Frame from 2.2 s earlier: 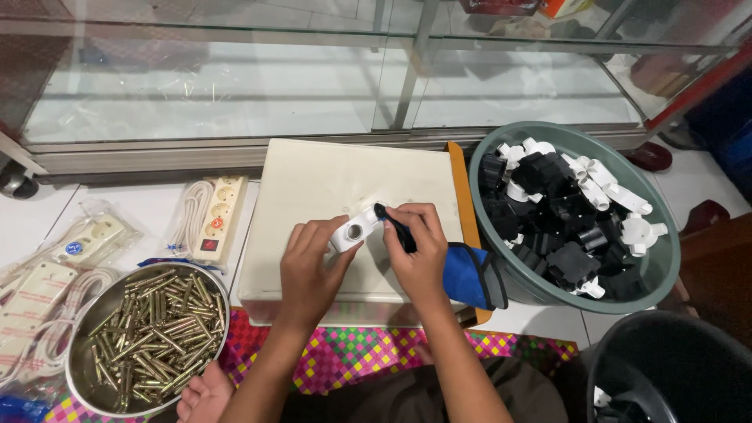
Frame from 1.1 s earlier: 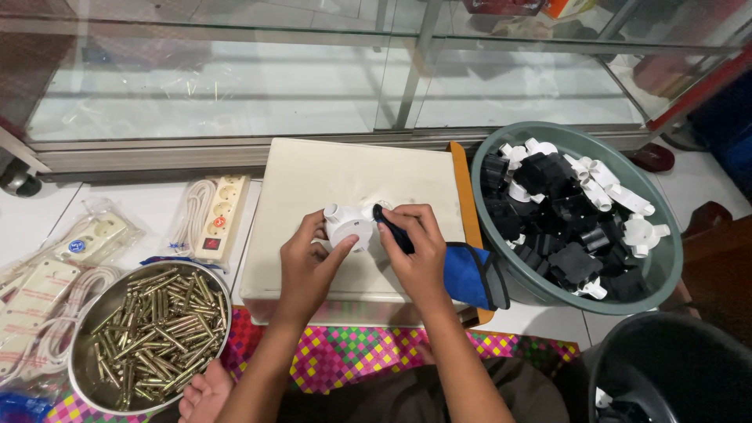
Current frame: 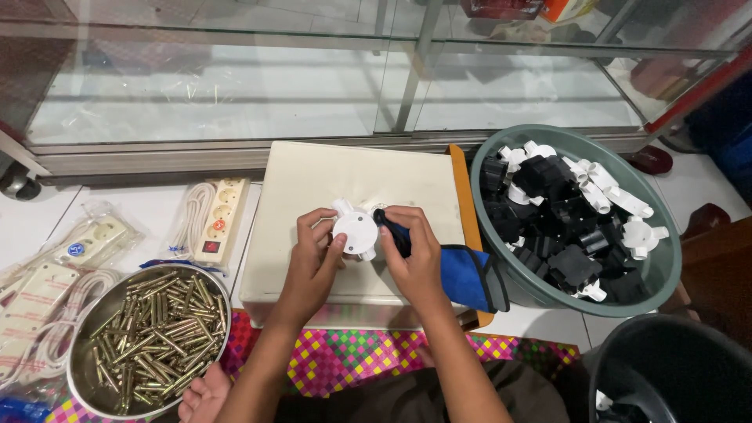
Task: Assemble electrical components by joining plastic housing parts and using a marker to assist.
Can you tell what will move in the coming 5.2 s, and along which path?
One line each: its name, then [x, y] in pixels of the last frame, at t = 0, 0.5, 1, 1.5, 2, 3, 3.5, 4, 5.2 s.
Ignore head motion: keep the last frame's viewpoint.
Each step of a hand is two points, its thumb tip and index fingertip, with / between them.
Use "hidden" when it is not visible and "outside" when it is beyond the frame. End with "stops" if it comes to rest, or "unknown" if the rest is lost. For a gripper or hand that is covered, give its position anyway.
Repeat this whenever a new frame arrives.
left hand: [343, 237]/[336, 216] [366, 258]/[353, 211] [371, 257]/[359, 210] [371, 261]/[357, 210] [369, 259]/[357, 215] [371, 261]/[348, 218] [370, 262]/[346, 218] [360, 250]/[343, 205] [354, 258]/[356, 208]

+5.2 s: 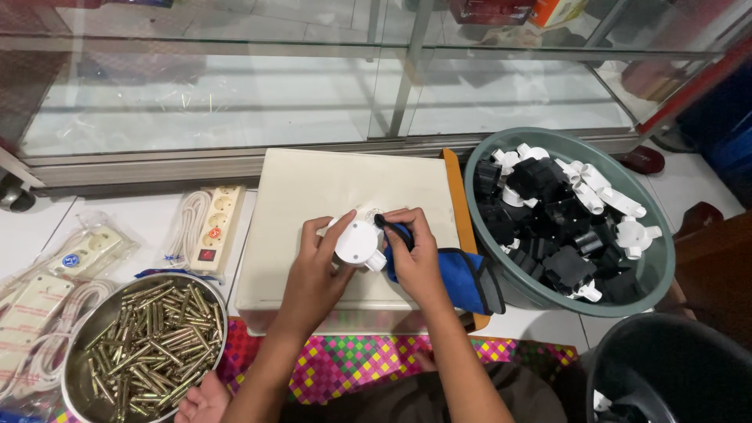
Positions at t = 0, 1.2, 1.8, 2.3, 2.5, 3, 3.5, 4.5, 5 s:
white round junction box: [356, 242] [361, 241] [352, 239] [342, 235] stops
black and blue marker-like tool: [397, 231] [396, 231] [389, 237] [385, 239] [386, 240] [382, 243] [383, 242] stops
left hand: [351, 263]/[352, 213] [354, 258]/[355, 219] [359, 253]/[353, 216] [353, 247]/[344, 223] [350, 246]/[341, 228] [347, 244]/[339, 230] [338, 241]/[334, 231] [347, 248]/[333, 209] [351, 250]/[341, 216]
right hand: [390, 225]/[388, 223] [387, 227]/[387, 221] [375, 233]/[377, 220] [372, 235]/[376, 228] [373, 235]/[378, 230] [368, 240]/[373, 234] [371, 237]/[375, 233] [378, 230]/[380, 222] [374, 232]/[373, 221]

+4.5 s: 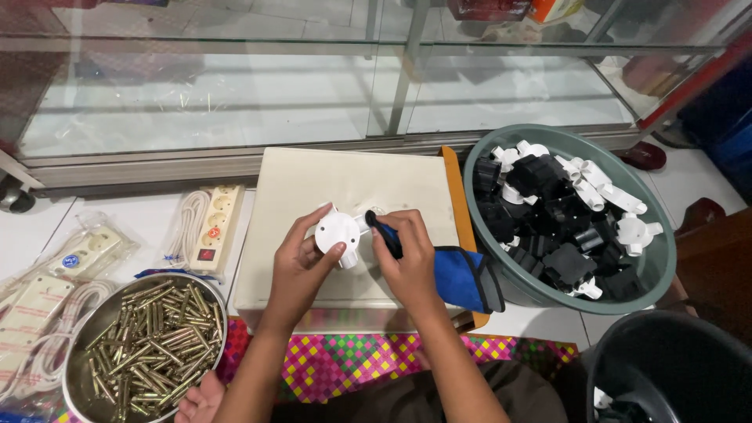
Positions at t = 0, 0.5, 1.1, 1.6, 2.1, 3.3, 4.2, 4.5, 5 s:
black and blue marker-like tool: [385, 234] [383, 236] [379, 236] [381, 238] [385, 242] [377, 251] [374, 251] [380, 246] [383, 241]
left hand: [344, 247]/[330, 208] [348, 249]/[338, 215] [344, 251]/[346, 223] [343, 250]/[348, 221] [341, 249]/[346, 222] [348, 246]/[342, 217] [344, 254]/[344, 224] stops
right hand: [375, 229]/[377, 221] [371, 231]/[370, 220] [368, 235]/[366, 219] [368, 236]/[362, 222] [371, 242]/[373, 232] [354, 250]/[360, 241] [353, 246]/[358, 240] [363, 240]/[363, 235] [367, 235]/[367, 228]

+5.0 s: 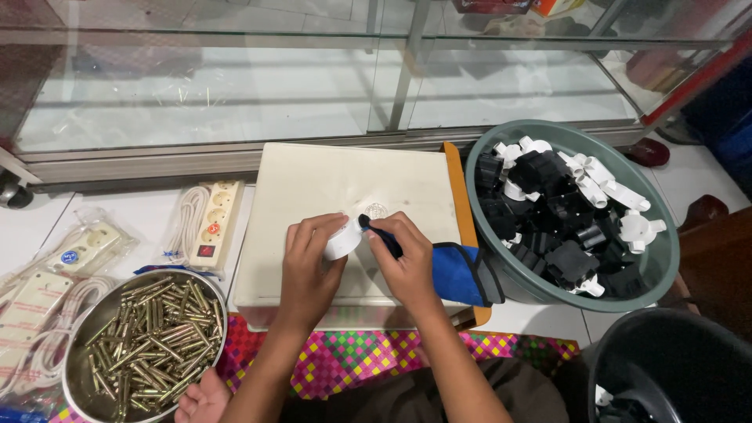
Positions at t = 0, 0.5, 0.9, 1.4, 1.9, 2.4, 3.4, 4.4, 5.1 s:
left hand: [345, 249]/[347, 224] [349, 250]/[352, 220] [348, 248]/[360, 221] [352, 245]/[348, 212] [344, 247]/[358, 220] [355, 247]/[352, 216] [356, 251]/[310, 195] [359, 255]/[324, 210] [351, 251]/[328, 211]

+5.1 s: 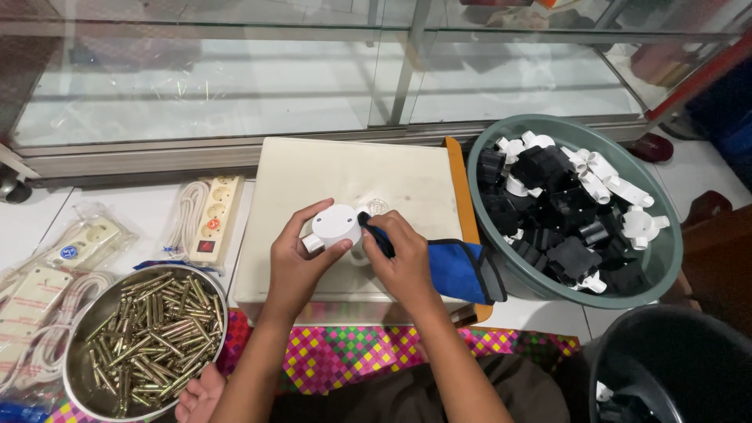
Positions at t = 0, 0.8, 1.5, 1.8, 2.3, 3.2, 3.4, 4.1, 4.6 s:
white round junction box: [335, 227] [345, 236] [357, 247] [354, 247] [354, 247] [346, 237] [344, 235] [344, 235] [337, 229]
black and blue marker-like tool: [378, 236] [386, 227] [382, 223] [385, 223] [388, 225] [366, 245] [365, 244] [368, 239] [360, 243]
left hand: [351, 247]/[328, 206] [358, 253]/[344, 215] [367, 267]/[360, 226] [366, 273]/[352, 225] [367, 275]/[350, 227] [359, 253]/[344, 206] [356, 253]/[329, 196] [360, 255]/[337, 199] [352, 248]/[323, 198]
right hand: [362, 231]/[364, 226] [374, 218]/[373, 213] [391, 218]/[376, 218] [392, 223]/[376, 226] [393, 224]/[378, 227] [352, 245]/[351, 230] [354, 237]/[347, 229] [357, 233]/[351, 226] [346, 242]/[342, 231]

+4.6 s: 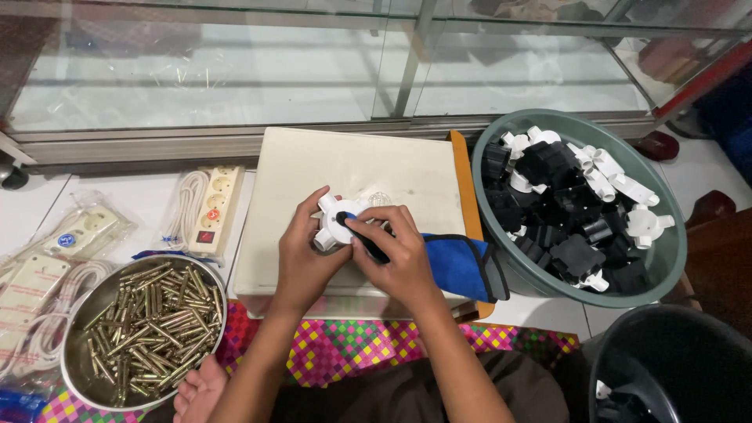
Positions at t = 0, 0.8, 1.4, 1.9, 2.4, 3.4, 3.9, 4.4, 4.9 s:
black and blue marker-like tool: [365, 237] [367, 233] [379, 222] [366, 243] [378, 225] [376, 231] [372, 237] [369, 235] [364, 237]
left hand: [356, 242]/[328, 191] [358, 244]/[329, 187] [363, 251]/[338, 191] [354, 242]/[325, 184] [360, 245]/[333, 187] [359, 247]/[330, 189] [360, 253]/[348, 194] [358, 246]/[330, 192] [359, 247]/[340, 192]
right hand: [351, 236]/[347, 224] [358, 230]/[349, 219] [374, 217]/[363, 202] [348, 237]/[345, 233] [368, 216]/[364, 207] [362, 224]/[362, 216] [359, 230]/[357, 222] [357, 229]/[355, 219] [353, 234]/[349, 217]

